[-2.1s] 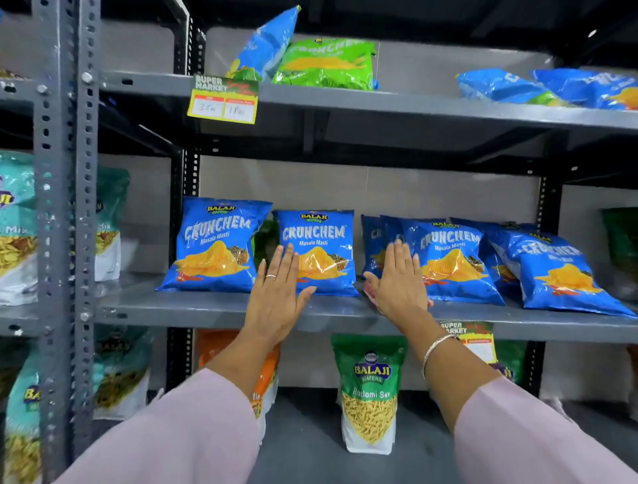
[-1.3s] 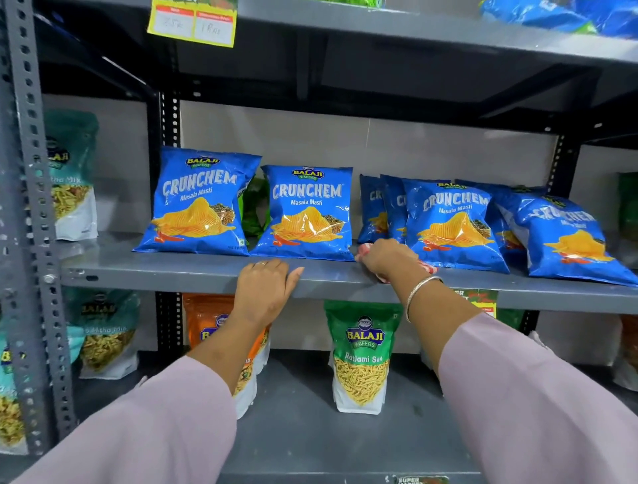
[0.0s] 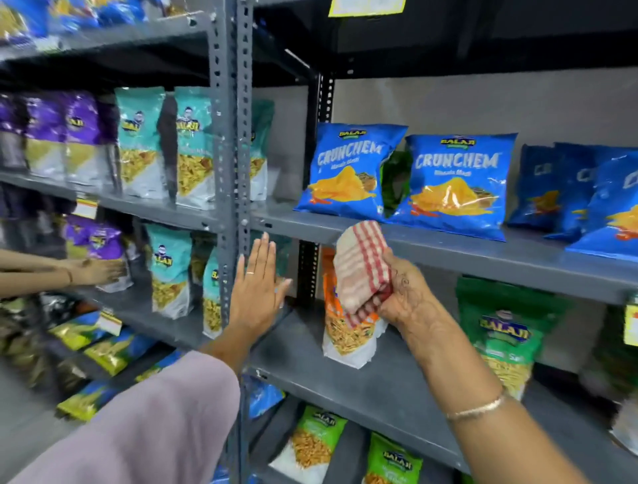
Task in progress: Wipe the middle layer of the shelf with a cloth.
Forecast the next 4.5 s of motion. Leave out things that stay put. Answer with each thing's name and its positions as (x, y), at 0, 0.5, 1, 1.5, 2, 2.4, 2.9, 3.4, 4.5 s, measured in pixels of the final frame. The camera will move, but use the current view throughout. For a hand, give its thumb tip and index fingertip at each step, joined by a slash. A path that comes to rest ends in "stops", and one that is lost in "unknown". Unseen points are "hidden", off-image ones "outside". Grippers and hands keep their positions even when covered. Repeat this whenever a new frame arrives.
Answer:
red and white checked cloth: (361, 269) (324, 285) (306, 293) (302, 318) (290, 322) (260, 350) (272, 369) (303, 323) (281, 337)
left hand: (289, 276)/(270, 245) (260, 241)/(251, 210) (259, 237)/(253, 213) (259, 243)/(244, 213) (258, 240)/(250, 212) (252, 245)/(244, 217) (259, 239)/(251, 212) (259, 239)/(252, 213) (259, 241)/(245, 212)

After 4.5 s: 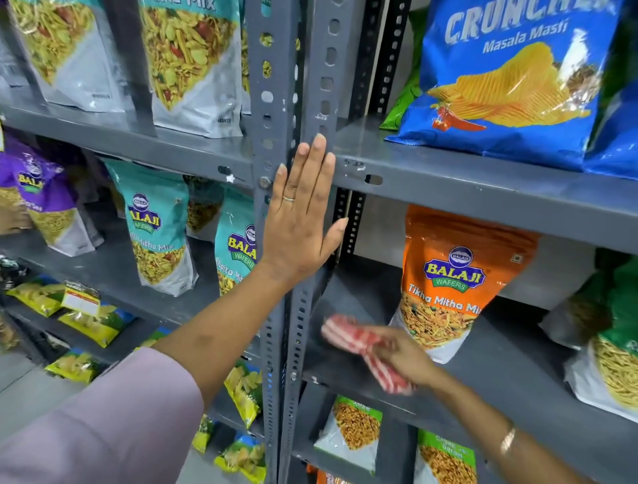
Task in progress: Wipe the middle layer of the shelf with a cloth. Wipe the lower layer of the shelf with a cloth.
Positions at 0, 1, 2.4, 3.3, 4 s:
red and white checked cloth: (363, 349) (360, 295) (417, 402) (511, 419) (521, 329)
left hand: (344, 209)/(325, 150) (347, 209)/(335, 150) (340, 207)/(321, 149) (474, 377)/(464, 322) (484, 410)/(447, 388)
right hand: (370, 346)/(353, 327) (357, 305)/(364, 284) (417, 394)/(413, 359) (524, 427)/(507, 401) (526, 338)/(529, 323)

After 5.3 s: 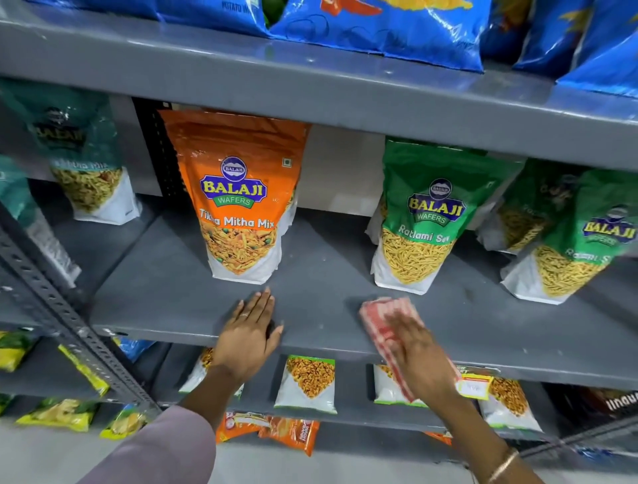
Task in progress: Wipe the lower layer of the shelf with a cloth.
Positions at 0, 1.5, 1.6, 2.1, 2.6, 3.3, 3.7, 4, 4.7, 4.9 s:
red and white checked cloth: (392, 331) (330, 234) (318, 235) (315, 245) (393, 340) (422, 321) (358, 317) (480, 331) (491, 260) (466, 258)
left hand: (278, 316)/(262, 308) (279, 319)/(267, 306) (279, 319)/(266, 307) (277, 321)/(265, 304) (279, 321)/(264, 312) (282, 324)/(263, 317) (278, 324)/(258, 314) (311, 321)/(284, 302) (459, 344)/(419, 328) (453, 344)/(417, 328)
right hand: (389, 335)/(384, 310) (317, 241)/(328, 232) (317, 232)/(330, 227) (307, 246)/(314, 232) (399, 339)/(388, 315) (431, 342)/(412, 307) (353, 324)/(355, 299) (485, 347)/(475, 326) (509, 268)/(500, 261) (461, 272)/(463, 254)

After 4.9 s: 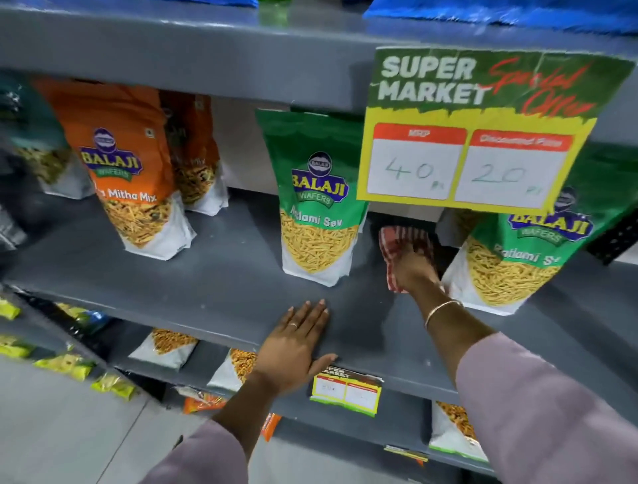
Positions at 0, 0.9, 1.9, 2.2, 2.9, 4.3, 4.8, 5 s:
red and white checked cloth: (404, 251) (377, 381) (340, 325) (424, 333) (434, 317) (606, 293) (551, 283) (570, 319)
left hand: (335, 341)/(319, 321) (327, 333)/(316, 323) (299, 325)/(289, 322) (297, 332)/(289, 326) (300, 326)/(291, 321) (501, 373)/(455, 347) stops
right hand: (391, 266)/(405, 246) (391, 382)/(360, 369) (336, 332)/(338, 304) (434, 360)/(433, 321) (417, 353)/(425, 334) (587, 304)/(592, 286) (539, 286)/(532, 269) (569, 318)/(554, 297)

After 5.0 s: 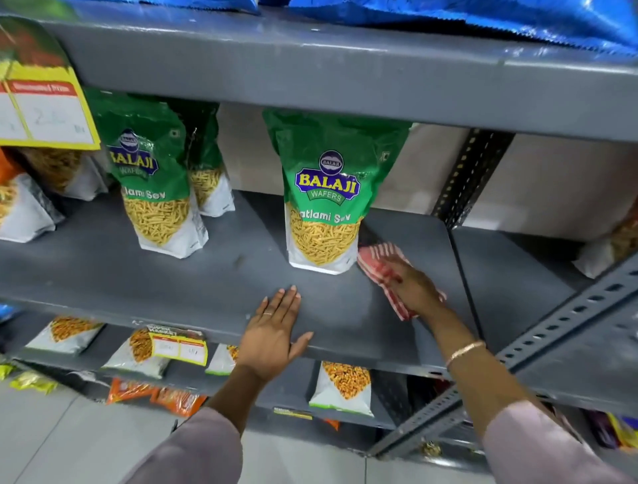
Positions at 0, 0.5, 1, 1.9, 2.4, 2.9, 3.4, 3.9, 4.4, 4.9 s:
red and white checked cloth: (389, 273) (414, 283) (414, 292) (438, 253) (413, 234) (384, 229) (358, 322) (388, 294) (313, 313) (277, 316)
left hand: (307, 319)/(290, 304) (308, 318)/(290, 305) (307, 318)/(291, 305) (306, 317)/(291, 304) (306, 318)/(291, 305) (305, 317)/(291, 306) (306, 317)/(289, 310) (236, 310)/(225, 281) (225, 306)/(219, 299) (233, 302)/(225, 280)
right hand: (385, 272)/(381, 256) (423, 282)/(409, 269) (435, 300)/(423, 280) (413, 266)/(431, 244) (391, 251)/(402, 228) (365, 233)/(370, 223) (375, 340)/(362, 312) (370, 302)/(386, 275) (326, 315)/(310, 293) (284, 310)/(292, 298)

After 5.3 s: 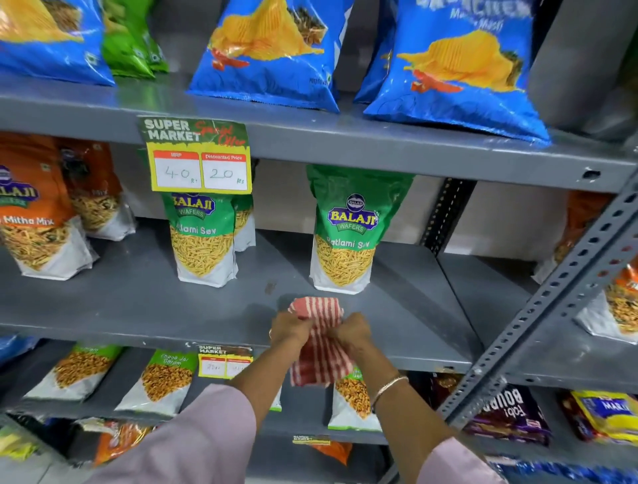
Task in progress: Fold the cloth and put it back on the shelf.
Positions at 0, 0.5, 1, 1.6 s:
red and white checked cloth: (318, 339) (277, 316) outside (140, 82)
left hand: (311, 319)/(300, 324) (274, 296)/(273, 289) outside (111, 64)/(116, 63)
right hand: (326, 331)/(342, 328) (276, 310)/(275, 299) outside (139, 67)/(168, 57)

